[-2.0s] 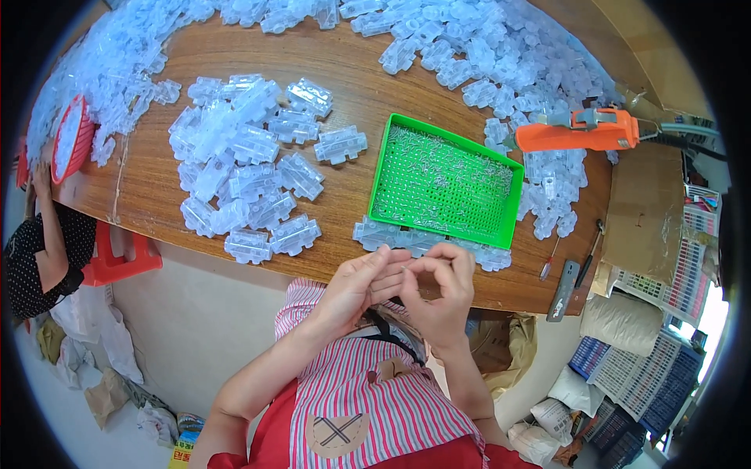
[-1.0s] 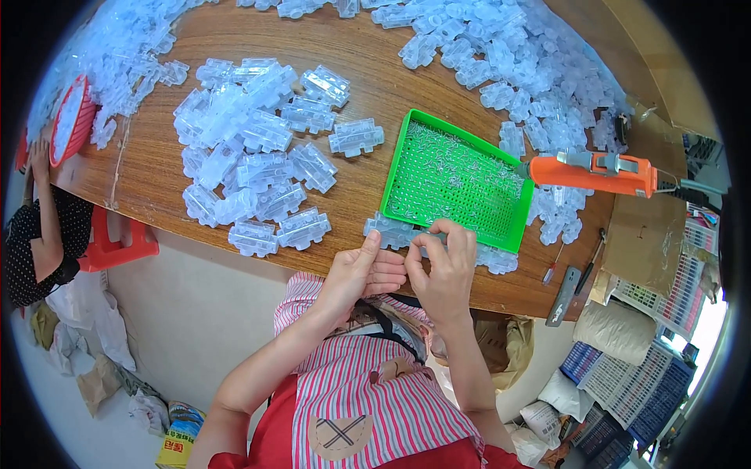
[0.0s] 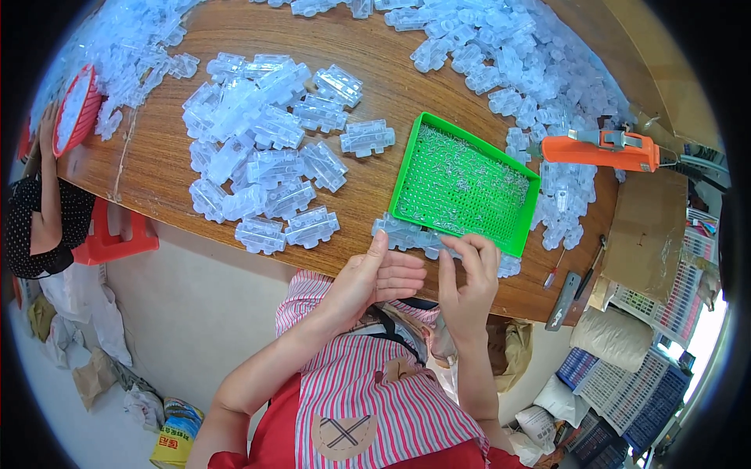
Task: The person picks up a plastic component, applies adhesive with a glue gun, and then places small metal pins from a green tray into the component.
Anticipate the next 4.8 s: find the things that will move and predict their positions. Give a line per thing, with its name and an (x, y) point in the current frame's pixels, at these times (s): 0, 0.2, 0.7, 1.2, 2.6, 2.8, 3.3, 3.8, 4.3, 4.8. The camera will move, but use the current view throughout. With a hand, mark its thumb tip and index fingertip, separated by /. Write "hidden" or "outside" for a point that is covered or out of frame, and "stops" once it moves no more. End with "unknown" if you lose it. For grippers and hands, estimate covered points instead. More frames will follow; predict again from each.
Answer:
orange electric screwdriver: (600, 151) (600, 151) (600, 151) (600, 151) (600, 151) (600, 151) (600, 151) (600, 151) (600, 151) (588, 194)
small metal screws: hidden (381, 282) (387, 287) hidden (367, 280) (369, 285) (369, 271) (368, 256) (368, 241) hidden
left hand: (379, 230)/(413, 262) (370, 219)/(429, 244) (375, 228)/(432, 245) (408, 266)/(417, 276) (349, 217)/(418, 243) (355, 222)/(418, 246) (371, 242)/(382, 278) (368, 233)/(383, 273) (367, 183)/(405, 211) (472, 151)/(478, 142)
right hand: (445, 254)/(448, 243) (422, 291)/(426, 281) (405, 287)/(411, 279) (422, 283)/(430, 275) (392, 277)/(396, 267) (385, 278)/(389, 268) (405, 253)/(408, 247) (389, 237)/(393, 232) (594, 233)/(621, 227) (581, 183)/(589, 163)

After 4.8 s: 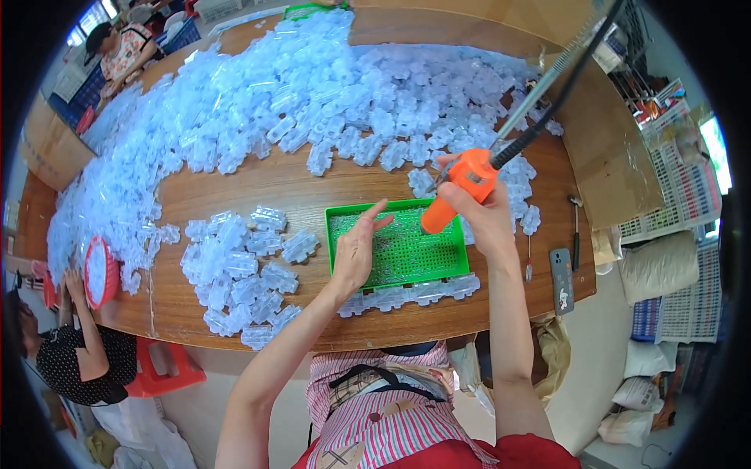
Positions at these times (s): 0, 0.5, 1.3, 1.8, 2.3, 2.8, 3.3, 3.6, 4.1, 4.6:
orange electric screwdriver: (461, 188) (459, 191) (445, 215) (444, 233) (435, 245) (417, 328) (405, 351) (400, 347) (392, 353) (388, 347)
clear plastic component: (354, 305) (354, 305) (354, 305) (354, 305) (354, 312) (356, 335) (363, 338) stops
left hand: (366, 216)/(379, 203) (382, 236)/(381, 188) (364, 250)/(361, 241) (361, 314)/(343, 284) (359, 326)/(340, 300) (363, 345)/(343, 325) (369, 346)/(347, 323) (374, 349)/(353, 329) (374, 350)/(355, 334) (377, 349)/(353, 326)
right hand: (440, 187)/(446, 163) (426, 186)/(428, 176) (412, 204)/(427, 188) (412, 223)/(429, 198) (403, 229)/(410, 219) (394, 321)/(383, 302) (403, 351)/(378, 317) (402, 348)/(378, 315) (396, 357)/(377, 325) (386, 353)/(367, 321)

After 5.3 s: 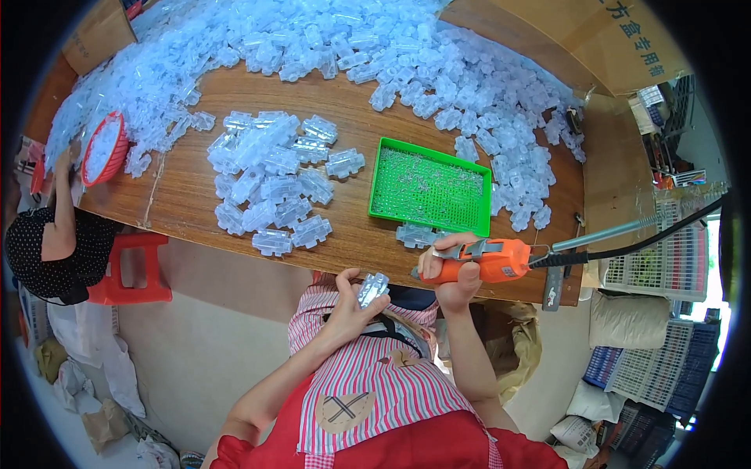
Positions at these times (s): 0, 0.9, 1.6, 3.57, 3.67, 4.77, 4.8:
orange electric screwdriver: (481, 261) (445, 270) (453, 264) (510, 249) stops
clear plastic component: (372, 290) (383, 284) (380, 283) (358, 243) (369, 252) (396, 196) (396, 196)
left hand: (385, 294)/(360, 274) (381, 288)/(378, 287) (379, 289)/(375, 286) (361, 244)/(345, 228) (370, 250)/(355, 232) (400, 259)/(412, 235) (399, 260)/(411, 236)
right hand: (473, 274)/(442, 241) (433, 282)/(407, 255) (444, 277)/(417, 248) (507, 244)/(484, 229) (501, 245)/(487, 229) (497, 239)/(487, 225) (498, 239)/(487, 225)

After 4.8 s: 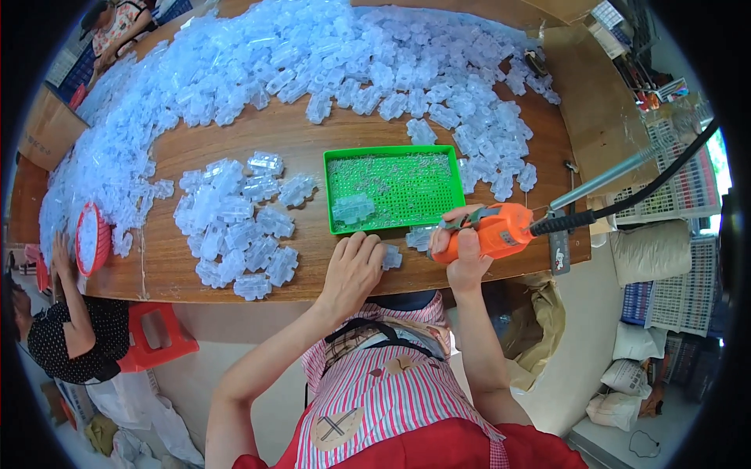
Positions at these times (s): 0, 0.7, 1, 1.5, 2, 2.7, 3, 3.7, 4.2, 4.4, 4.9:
orange electric screwdriver: (486, 233) (454, 259) (423, 280) (396, 294) (385, 300) (399, 291) (390, 297) (412, 287) (398, 292) (382, 299) (426, 253)
clear plastic component: (386, 256) (357, 312) (372, 309) (375, 306) (375, 308) (372, 302) (370, 301) (361, 300) stops
left hand: (379, 270)/(381, 244) (372, 318)/(363, 308) (365, 299)/(377, 303) (369, 300)/(377, 306) (369, 301)/(374, 304) (371, 301)/(371, 301) (372, 304)/(370, 303) (367, 302)/(363, 298) stops
right hand: (461, 231)/(450, 214) (442, 267)/(422, 239) (424, 294)/(391, 263) (395, 310)/(375, 280) (369, 317)/(363, 286) (397, 308)/(373, 278) (379, 312)/(370, 287) (412, 302)/(383, 271) (394, 308)/(373, 278) (376, 322)/(368, 287) (393, 263)/(389, 232)

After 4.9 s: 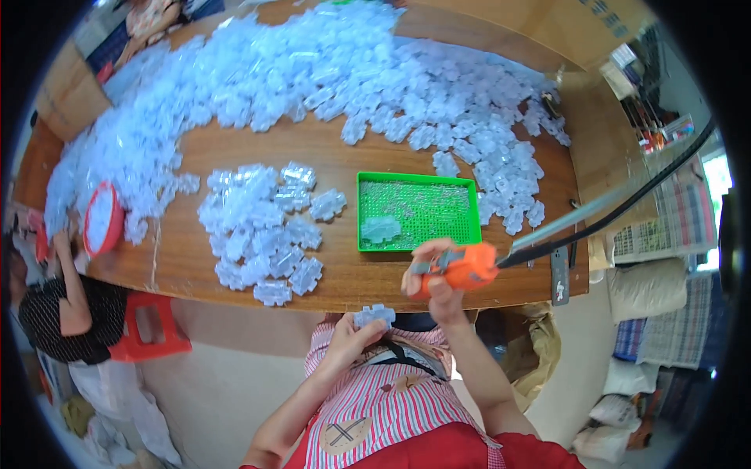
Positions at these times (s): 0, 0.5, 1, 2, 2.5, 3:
orange electric screwdriver: (455, 271) (471, 175) (476, 133) (476, 133) (480, 168) (522, 206)
clear plastic component: (380, 229) (380, 231) (438, 281) hidden hidden hidden
clear plastic component: (374, 318) (376, 241) (421, 286) hidden hidden hidden
left hand: (379, 321)/(374, 315) (373, 254)/(363, 224) (412, 298)/(421, 266) (423, 272)/(431, 251) (430, 269)/(434, 252) (434, 273)/(434, 259)
right hand: (423, 278)/(419, 251) (440, 213)/(454, 185) (424, 295)/(441, 249) (486, 206)/(532, 169) (460, 191)/(474, 156) (500, 209)/(500, 181)

